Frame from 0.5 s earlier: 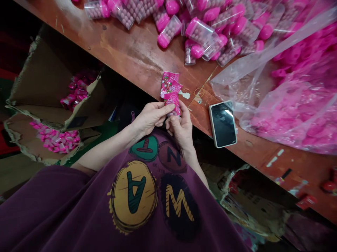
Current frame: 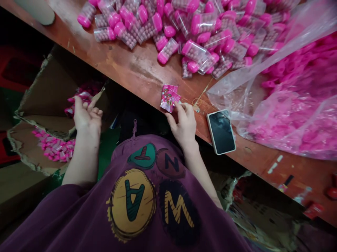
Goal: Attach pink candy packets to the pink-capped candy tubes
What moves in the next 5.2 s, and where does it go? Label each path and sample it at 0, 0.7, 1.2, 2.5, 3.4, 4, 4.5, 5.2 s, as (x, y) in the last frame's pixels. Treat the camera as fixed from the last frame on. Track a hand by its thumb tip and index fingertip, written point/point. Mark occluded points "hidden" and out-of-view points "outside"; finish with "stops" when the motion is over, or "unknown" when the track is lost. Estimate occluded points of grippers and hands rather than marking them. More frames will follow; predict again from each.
pink printed candy packet: (170, 99) (170, 95) (163, 80) (97, 80) (154, 81) (171, 89) (195, 98) (186, 102)
pink-capped clear candy tube: (104, 34) (104, 34) (104, 34) (125, 66) (174, 99) (178, 109) (189, 119) (189, 124)
left hand: (78, 92)/(91, 102) (171, 96)/(168, 102) (168, 89)/(160, 99) (101, 76)/(101, 87) (157, 78)/(150, 93) (174, 87)/(165, 100) (196, 108)/(183, 115) (188, 108)/(179, 116)
right hand: (167, 113)/(172, 103) (177, 103)/(171, 100) (180, 93)/(180, 75) (122, 81)/(123, 76) (176, 96)/(176, 100) (181, 107)/(177, 111) (189, 125)/(191, 105) (190, 125)/(191, 107)

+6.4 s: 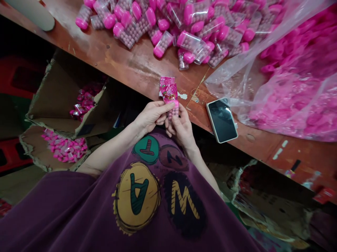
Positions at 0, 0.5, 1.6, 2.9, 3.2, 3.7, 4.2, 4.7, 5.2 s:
pink printed candy packet: (170, 93) (168, 95) (162, 97) (157, 95) (159, 97) (161, 97) (158, 98) (160, 95) (152, 98)
pink-capped clear candy tube: (173, 110) (172, 110) (168, 111) (165, 110) (165, 111) (167, 110) (162, 111) (166, 109) (159, 111)
left hand: (179, 101)/(173, 110) (177, 101)/(171, 111) (173, 98)/(167, 111) (166, 95)/(159, 110) (168, 98)/(162, 113) (168, 99)/(163, 113) (165, 104)/(162, 113) (168, 95)/(165, 110) (161, 98)/(157, 112)
right hand: (172, 114)/(174, 101) (170, 114)/(175, 100) (166, 115)/(170, 100) (164, 114)/(167, 101) (162, 115)/(166, 101) (165, 113)/(168, 101) (159, 116)/(163, 101) (165, 114)/(169, 99) (158, 115)/(161, 100)

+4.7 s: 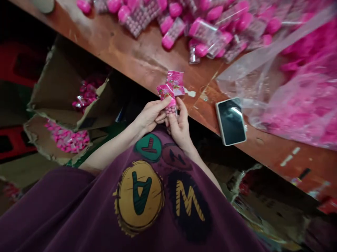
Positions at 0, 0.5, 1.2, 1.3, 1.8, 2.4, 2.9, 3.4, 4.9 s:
pink printed candy packet: (165, 92) (156, 95) (156, 93) (154, 94) (157, 94) (158, 94) (159, 98) (155, 106) (158, 100)
pink-capped clear candy tube: (171, 107) (163, 108) (163, 109) (161, 109) (164, 108) (164, 108) (167, 111) (165, 115) (165, 110)
left hand: (175, 92)/(170, 108) (166, 95)/(161, 110) (165, 95)/(160, 109) (164, 95)/(159, 109) (165, 97)/(161, 111) (167, 97)/(165, 109) (157, 91)/(151, 96) (153, 97)/(146, 98) (167, 98)/(161, 108)
right hand: (169, 113)/(175, 96) (162, 113)/(166, 97) (160, 116)/(167, 94) (159, 115)/(165, 94) (164, 112)/(166, 97) (160, 116)/(168, 98) (166, 116)/(168, 103) (164, 119)/(163, 109) (162, 118)/(166, 100)

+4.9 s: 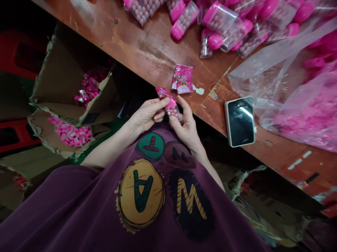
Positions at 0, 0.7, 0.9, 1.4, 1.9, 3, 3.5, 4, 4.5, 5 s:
pink printed candy packet: (165, 97) (165, 94) (165, 92) (166, 93) (163, 94) (167, 97) (165, 98) (168, 102) (167, 104) hidden
left hand: (175, 95)/(168, 106) (180, 102)/(175, 111) (178, 95)/(173, 109) (177, 96)/(171, 109) (174, 91)/(174, 108) (175, 97)/(169, 112) (173, 98)/(169, 109) (175, 104)/(172, 116) (177, 106)/(170, 116) (103, 86)/(110, 90)
right hand: (168, 116)/(174, 97) (172, 113)/(175, 97) (172, 112)/(175, 97) (171, 112)/(174, 95) (170, 114)/(174, 97) (170, 114)/(173, 97) (169, 114)/(172, 98) (172, 112)/(173, 99) (163, 113)/(167, 100) (184, 92)/(180, 83)

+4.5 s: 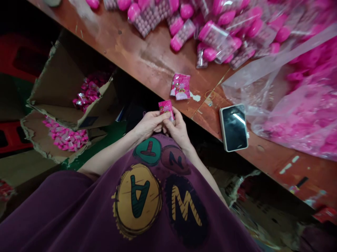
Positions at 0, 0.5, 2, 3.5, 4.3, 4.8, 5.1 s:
pink printed candy packet: (181, 86) (181, 85) (110, 64) (196, 84) (222, 113) (212, 108) (189, 107)
pink-capped clear candy tube: hidden hidden hidden (220, 102) (225, 133) (216, 131) (203, 121)
left hand: (175, 111)/(169, 120) (104, 90)/(110, 94) (112, 55)/(114, 75) (204, 79)/(190, 91) (228, 102)/(208, 110) (214, 99)/(200, 110) (191, 95)/(181, 108)
right hand: (162, 118)/(166, 106) (181, 99)/(178, 90) (112, 26)/(108, 24) (206, 93)/(210, 99) (229, 129)/(215, 132) (229, 126)/(210, 118) (206, 124)/(200, 113)

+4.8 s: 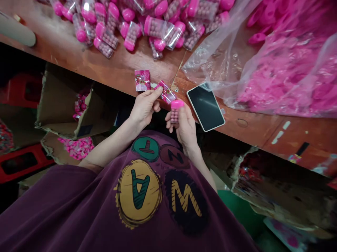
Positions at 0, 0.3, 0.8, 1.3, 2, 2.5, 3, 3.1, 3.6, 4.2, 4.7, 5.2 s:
pink printed candy packet: (166, 92) (148, 96) (147, 95) (136, 91) (130, 94) (135, 97) (139, 94) (137, 96) (135, 93) (143, 100) (141, 102) hidden
pink-capped clear candy tube: (176, 112) (162, 106) (159, 109) (149, 110) (143, 111) (145, 113) (147, 110) (145, 111) (145, 110) (148, 112) (144, 111) hidden
left hand: (166, 84)/(158, 96) (146, 85)/(143, 99) (145, 84)/(141, 98) (145, 90)/(142, 105) (137, 92)/(138, 107) (143, 98)/(144, 111) (145, 102)/(146, 111) (144, 98)/(144, 110) (144, 97)/(143, 109) (150, 104)/(148, 115) (147, 102)/(145, 113) (68, 93)/(74, 101)
right hand: (181, 104)/(173, 102) (163, 107)/(161, 99) (151, 111)/(161, 101) (142, 113)/(150, 103) (141, 114)/(147, 103) (144, 113)/(149, 102) (145, 113)/(150, 100) (144, 114)/(149, 101) (144, 113)/(150, 101) (147, 111)/(153, 97) (139, 110)/(150, 96) (135, 89)/(134, 84)

